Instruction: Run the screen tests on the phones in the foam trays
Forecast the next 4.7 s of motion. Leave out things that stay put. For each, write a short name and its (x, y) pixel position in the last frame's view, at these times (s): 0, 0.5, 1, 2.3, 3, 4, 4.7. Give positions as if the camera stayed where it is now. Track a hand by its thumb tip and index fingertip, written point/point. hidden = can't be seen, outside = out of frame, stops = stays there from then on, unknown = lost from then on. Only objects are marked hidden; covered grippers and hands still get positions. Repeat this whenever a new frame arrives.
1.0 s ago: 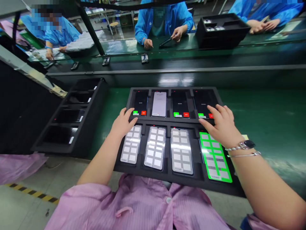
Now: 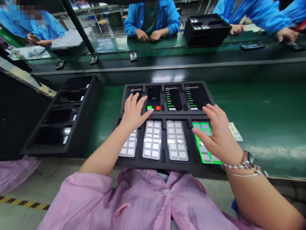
left hand: (150, 112)/(146, 100) (131, 139)/(130, 130) (128, 136)/(126, 130) (126, 136)/(126, 130) stops
right hand: (193, 129)/(201, 106) (213, 140)/(203, 133) (210, 151)/(200, 145) (238, 156)/(224, 142) (174, 125)/(166, 122) (184, 165)/(175, 159) (199, 165)/(188, 159)

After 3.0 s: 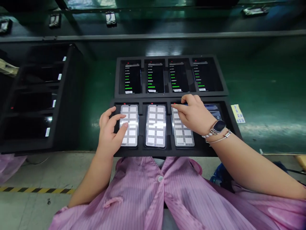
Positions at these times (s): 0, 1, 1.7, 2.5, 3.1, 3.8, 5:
right hand: (180, 110)/(171, 106) (192, 151)/(181, 145) (207, 150)/(195, 144) (197, 116)/(189, 113) (180, 109)/(172, 105) unknown

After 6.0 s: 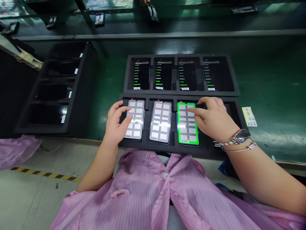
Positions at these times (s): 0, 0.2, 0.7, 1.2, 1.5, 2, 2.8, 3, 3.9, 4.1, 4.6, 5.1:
right hand: (195, 112)/(187, 110) (196, 124)/(187, 120) (199, 146)/(188, 141) (198, 140)/(188, 135) (205, 137)/(196, 132) (191, 132)/(183, 128) (201, 125)/(194, 121) (199, 123)/(193, 118) (199, 113)/(193, 110) (197, 110)/(190, 105) (196, 114)/(187, 111) (198, 106)/(187, 102)

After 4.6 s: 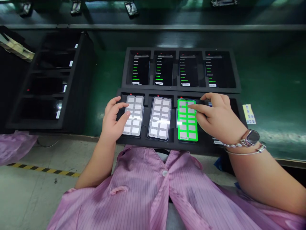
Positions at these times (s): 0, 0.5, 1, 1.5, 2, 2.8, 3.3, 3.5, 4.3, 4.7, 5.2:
right hand: (197, 111)/(188, 107) (199, 102)/(188, 98) (226, 95)/(210, 91) (169, 105)/(159, 100) (160, 113)/(152, 110) (166, 140)/(157, 136) (173, 140)/(166, 137) (173, 133)/(167, 129) (174, 102)/(170, 100) (162, 100)/(156, 99) (168, 102)/(162, 100)

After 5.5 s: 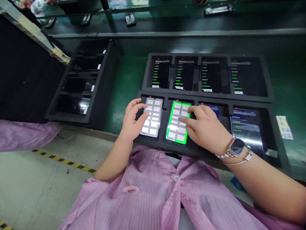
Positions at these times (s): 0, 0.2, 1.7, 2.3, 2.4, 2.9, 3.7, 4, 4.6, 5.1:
left hand: (147, 112)/(146, 107) (146, 112)/(146, 107) (147, 112)/(146, 107) (147, 112)/(146, 107) (147, 112)/(146, 107) (147, 113)/(147, 108) (175, 135)/(167, 125) (173, 129)/(168, 127) (153, 126)/(152, 119) (143, 120)/(141, 109)
right hand: (187, 122)/(179, 120) (184, 136)/(175, 133) (182, 129)/(174, 126) (194, 124)/(186, 122) (196, 123)/(188, 120) (182, 116)/(172, 113) (196, 133)/(184, 127) (185, 141)/(175, 137) (183, 113)/(175, 110) (161, 98)/(151, 96)

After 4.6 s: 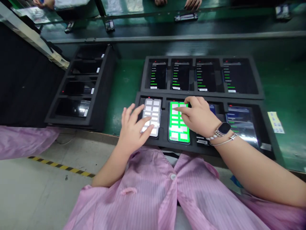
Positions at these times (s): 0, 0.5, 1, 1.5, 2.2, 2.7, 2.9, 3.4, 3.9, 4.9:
left hand: (153, 125)/(152, 119) (143, 120)/(140, 109) (138, 119)/(140, 111) (132, 120)/(138, 109) (133, 120)/(138, 111) stops
right hand: (181, 112)/(173, 109) (160, 99)/(150, 96) (152, 103)/(146, 102) (147, 131)/(141, 131) (160, 136)/(155, 136) (162, 121)/(160, 121) (163, 115)/(161, 115) (161, 103)/(161, 104) (152, 100)/(146, 99) (154, 132)/(148, 128)

